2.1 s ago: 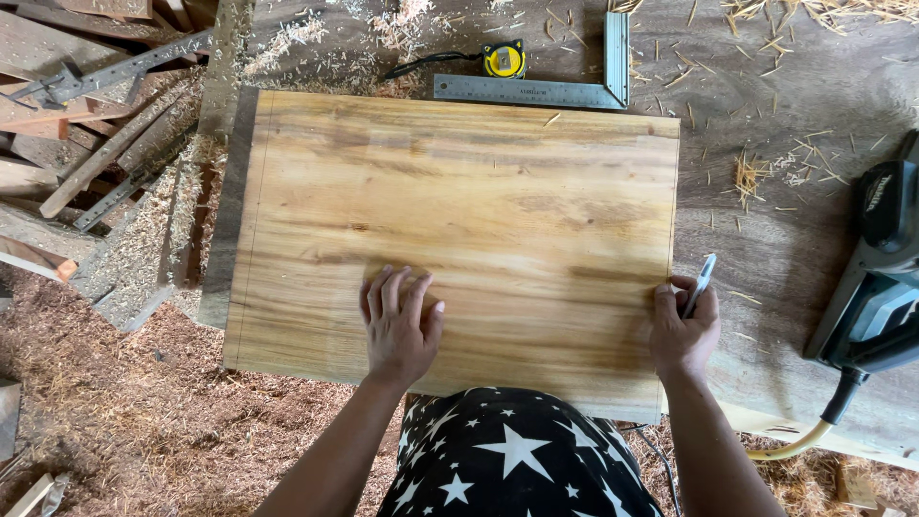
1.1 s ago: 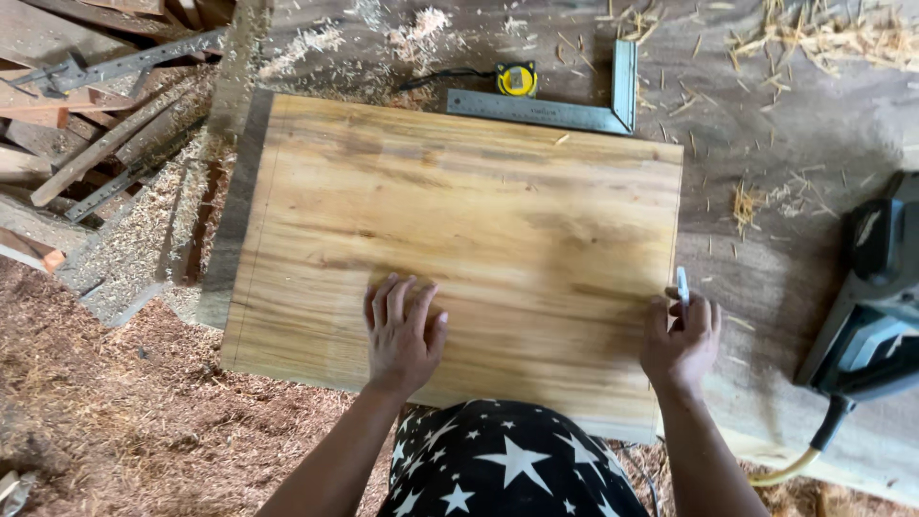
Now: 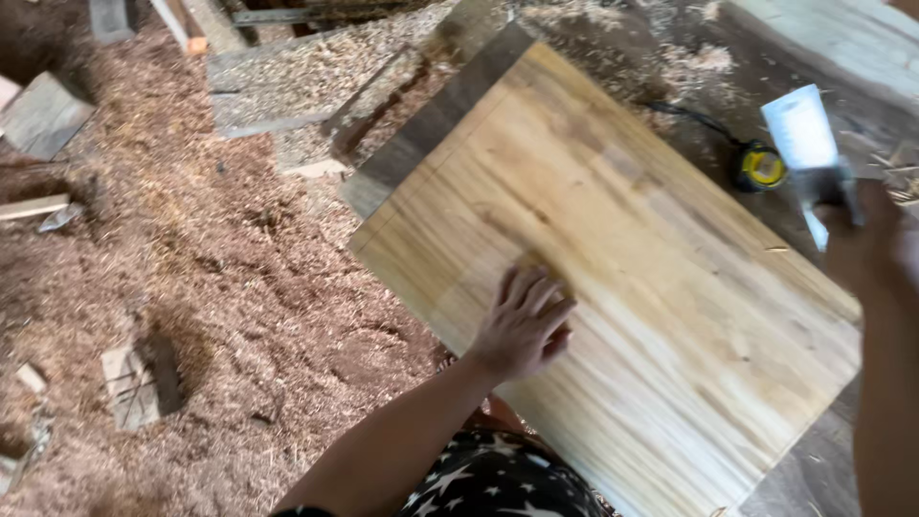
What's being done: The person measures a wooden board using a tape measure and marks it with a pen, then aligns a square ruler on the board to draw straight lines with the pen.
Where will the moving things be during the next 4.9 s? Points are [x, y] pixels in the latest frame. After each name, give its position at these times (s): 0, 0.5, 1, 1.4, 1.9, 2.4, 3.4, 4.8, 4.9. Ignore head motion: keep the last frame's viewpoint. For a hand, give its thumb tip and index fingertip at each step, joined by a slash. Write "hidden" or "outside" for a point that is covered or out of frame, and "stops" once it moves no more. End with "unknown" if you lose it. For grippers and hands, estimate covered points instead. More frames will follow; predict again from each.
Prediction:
metal square ruler: [811, 165] [646, 366] [511, 403] [517, 389] [603, 357] [526, 330] [291, 364] [268, 331] [267, 329]
ballpoint pen: [850, 198] [679, 357] [538, 403] [587, 400] [610, 373] [603, 307] [420, 264] [441, 262] [440, 261]
left hand: [569, 333]/[570, 300] [561, 367]/[570, 324] [462, 495]/[488, 442] [477, 452]/[475, 418] [559, 421]/[555, 363] [515, 390]/[498, 331] [376, 321]/[362, 284] [353, 282]/[341, 256] [353, 281]/[340, 253]
right hand: [825, 211]/[846, 209] [651, 383]/[640, 358] [533, 414]/[505, 381] [548, 400]/[541, 384] [574, 382]/[569, 389] [571, 322]/[561, 320] [396, 290]/[396, 290] [418, 248]/[408, 234] [418, 247]/[408, 233]

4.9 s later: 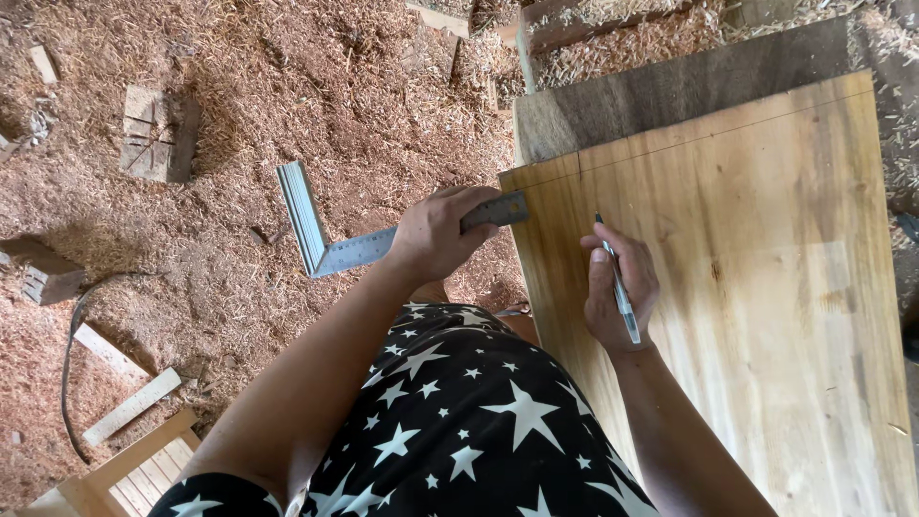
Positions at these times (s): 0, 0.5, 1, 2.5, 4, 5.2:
ballpoint pen: [619, 281] [620, 283] [616, 272] [581, 226] [581, 230] [590, 233]
right hand: [602, 251]/[599, 228] [601, 250]/[598, 229] [589, 242]/[590, 220] [546, 210]/[544, 200] [546, 213]/[543, 200] [552, 222]/[548, 218]

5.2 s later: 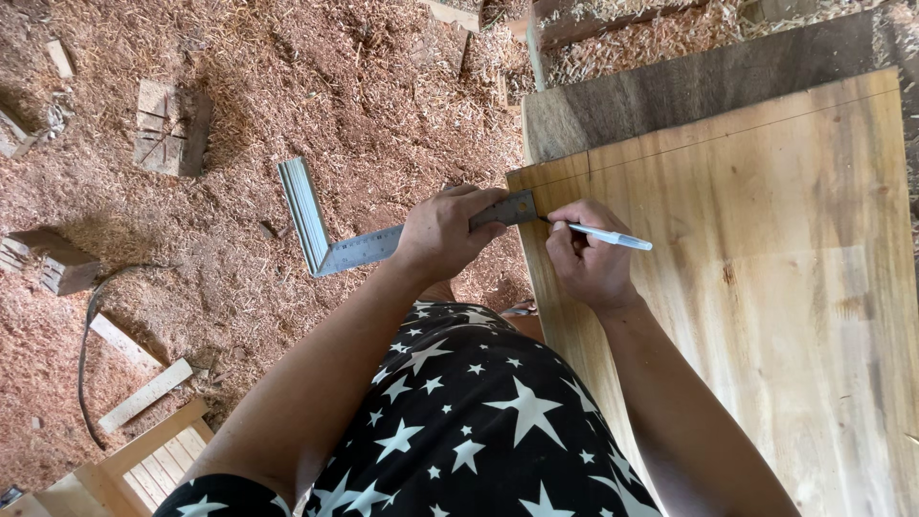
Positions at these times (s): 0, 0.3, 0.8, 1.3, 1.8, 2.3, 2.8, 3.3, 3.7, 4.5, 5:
light wooden board: [752, 352] [752, 352] [752, 352] [752, 352] [752, 352] [752, 352] [734, 350] [721, 337] [736, 321] [728, 325] [715, 314]
metal square ruler: [399, 240] [399, 241] [399, 241] [399, 239] [400, 242] [401, 242] [478, 269] [494, 262] [500, 217] [471, 160] [472, 196]
ballpoint pen: [597, 233] [597, 233] [603, 235] [609, 232] [601, 232] [615, 250] outside hidden hidden outside outside
left hand: [506, 230]/[504, 196] [506, 230]/[503, 196] [507, 229]/[504, 195] [505, 230]/[503, 194] [507, 228]/[505, 191] [502, 231]/[500, 195] [512, 270]/[500, 232] [533, 261]/[523, 238] [546, 218]/[531, 183] [561, 104]/[534, 98] [562, 131]/[541, 129]
right hand: [559, 221]/[555, 217] [559, 221]/[556, 217] [563, 222]/[557, 218] [578, 208]/[574, 191] [574, 205]/[573, 189] [584, 216]/[577, 202] [808, 494]/[810, 487] [803, 511]/[786, 507] outside outside outside

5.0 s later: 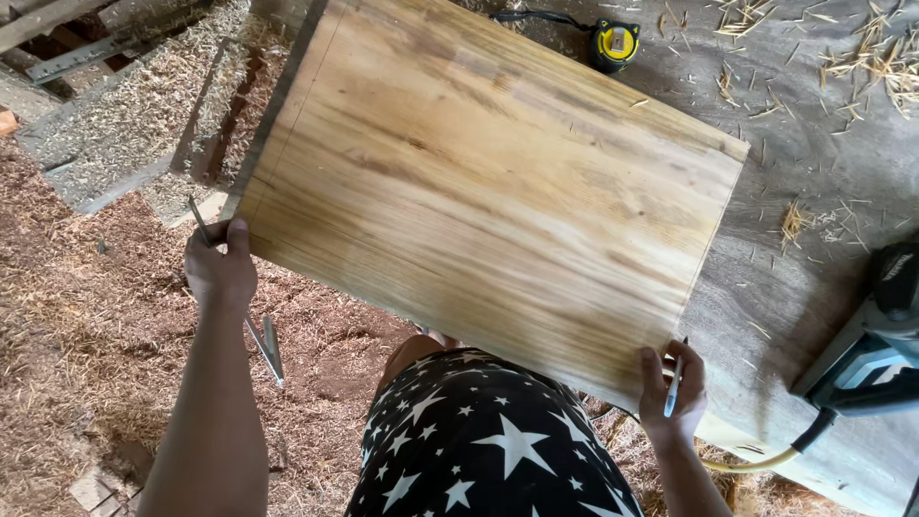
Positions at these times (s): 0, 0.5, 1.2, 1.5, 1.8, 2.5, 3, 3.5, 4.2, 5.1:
light wooden board: [481, 194] [483, 195] [472, 199] [520, 223] [610, 247] stops
metal square ruler: [244, 316] [258, 323] [279, 338] [408, 400] [566, 475] outside [603, 513] stops
ballpoint pen: [675, 379] [680, 378] [686, 372] [721, 351] [736, 337] [721, 328] [684, 380] [687, 377] [684, 374] [709, 389]
left hand: [239, 223]/[236, 234] [240, 227]/[236, 232] [226, 251]/[227, 245] [393, 363]/[400, 352] [612, 440]/[582, 411] [634, 452]/[607, 427] [645, 443]/[619, 420] stops
right hand: [647, 354]/[671, 348] [647, 352]/[673, 346] [651, 348]/[669, 341] [670, 343]/[694, 321] [696, 319]/[708, 306] [686, 313]/[688, 314] [652, 378]/[653, 378] [655, 377]/[656, 375] [653, 375]/[654, 373] [671, 401]/[667, 398]

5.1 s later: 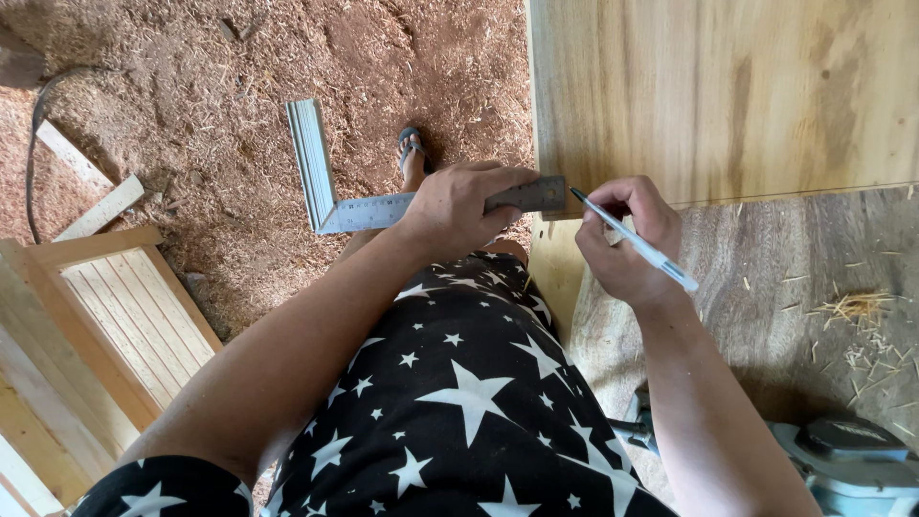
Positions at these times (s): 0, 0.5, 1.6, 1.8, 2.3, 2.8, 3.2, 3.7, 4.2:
light wooden board: [725, 95] [725, 95] [725, 95] [725, 95] [725, 95] outside outside [693, 7] outside
metal square ruler: [409, 208] [410, 208] [411, 206] [374, 205] [411, 161] [469, 151] [427, 205] [390, 36] [299, 147]
ballpoint pen: [635, 240] [628, 230] [667, 227] [791, 237] outside outside [870, 239] [620, 342] [666, 219]
left hand: [516, 216]/[533, 177] [518, 215]/[533, 173] [517, 214]/[532, 172] [469, 167]/[471, 122] [450, 146]/[447, 108] [521, 134]/[491, 108] [522, 132]/[509, 123] outside [336, 28]/[336, 59]
right hand: [590, 211]/[593, 203] [583, 201]/[592, 197] [603, 203]/[609, 204] [798, 155]/[785, 149] outside outside [856, 200]/outside [587, 307]/[627, 298] [634, 187]/[690, 160]

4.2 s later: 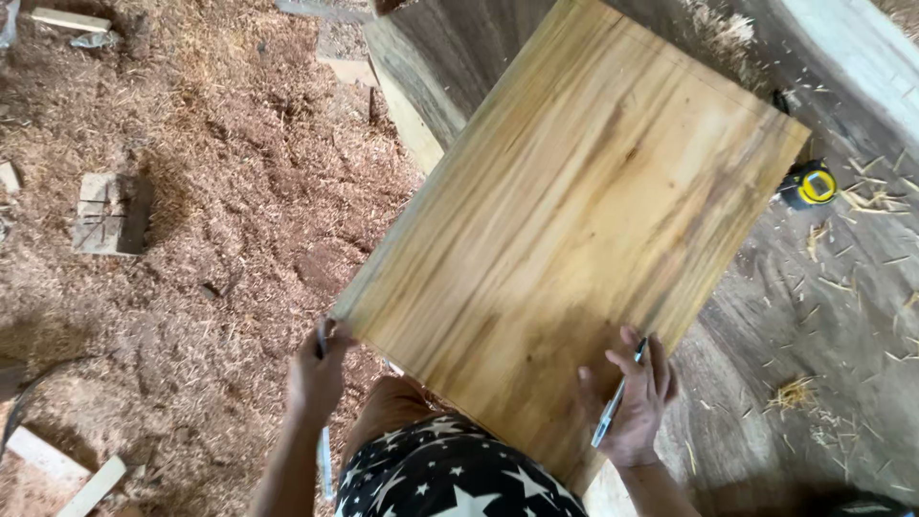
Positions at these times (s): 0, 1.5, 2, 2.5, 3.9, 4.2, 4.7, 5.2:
light wooden board: [574, 237] [556, 153] [593, 130] [595, 147] [605, 164] stops
metal square ruler: [323, 416] [379, 272] [376, 264] [330, 217] [319, 191] [315, 176] [308, 170] [307, 165]
ballpoint pen: [619, 393] [848, 290] [905, 238] [785, 266] [458, 145] [440, 115] [444, 105] [447, 104]
yellow tape measure: [813, 185] [852, 236] hidden hidden hidden hidden hidden hidden
left hand: [339, 323]/[338, 336] [413, 288]/[387, 234] [432, 285]/[390, 210] [390, 234]/[365, 162] [397, 161]/[387, 125] [387, 141]/[380, 116] [382, 138]/[374, 114] [378, 137]/[373, 110]
right hand: [587, 372]/[614, 351] [820, 283]/[875, 270] [875, 209]/[890, 212] [761, 246]/[796, 260] [420, 129]/[424, 140] [408, 102]/[419, 98] [420, 102]/[419, 87] [421, 102]/[421, 86]

